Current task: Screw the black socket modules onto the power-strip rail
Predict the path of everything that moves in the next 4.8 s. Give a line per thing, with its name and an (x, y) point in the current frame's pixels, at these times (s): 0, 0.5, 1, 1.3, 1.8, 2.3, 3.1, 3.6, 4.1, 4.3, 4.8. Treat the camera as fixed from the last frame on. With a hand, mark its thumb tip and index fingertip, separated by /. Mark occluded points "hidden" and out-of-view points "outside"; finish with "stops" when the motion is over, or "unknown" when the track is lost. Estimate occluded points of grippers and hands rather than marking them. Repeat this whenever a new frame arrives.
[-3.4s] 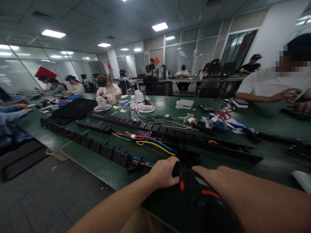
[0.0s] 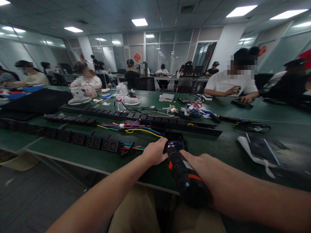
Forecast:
black and orange cordless drill: (186, 177) (186, 180) (185, 180) (184, 179) (182, 180) (182, 180) (182, 181) (183, 184) (184, 185) (183, 186) (184, 189)
right hand: (197, 193)/(181, 166) (197, 193)/(181, 166) (195, 194)/(180, 167) (199, 196)/(181, 163) (196, 196)/(181, 164) (193, 193)/(179, 163) (194, 195)/(178, 163) (199, 196)/(179, 161) (199, 200)/(178, 162) (199, 198)/(178, 161) (194, 203)/(178, 168)

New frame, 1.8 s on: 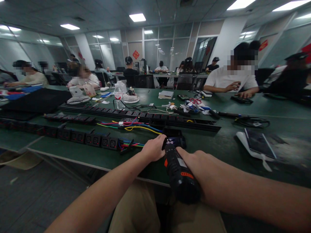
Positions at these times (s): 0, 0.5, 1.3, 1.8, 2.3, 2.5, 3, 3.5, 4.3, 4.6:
black and orange cordless drill: (180, 174) (180, 174) (180, 175) (181, 178) (182, 179) (181, 180) (182, 183) (183, 185) (187, 190) (186, 191)
right hand: (193, 190)/(179, 160) (191, 187)/(178, 159) (191, 189)/(176, 158) (196, 190)/(177, 157) (196, 193)/(176, 157) (196, 191)/(177, 156) (191, 196)/(176, 163) (197, 199)/(176, 158) (205, 205)/(179, 161) (201, 205)/(178, 164)

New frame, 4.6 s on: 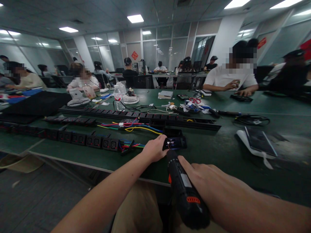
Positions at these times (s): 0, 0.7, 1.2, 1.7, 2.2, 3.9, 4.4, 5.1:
black and orange cordless drill: (187, 190) (187, 190) (186, 190) (185, 191) hidden (201, 195) (198, 195) (194, 194)

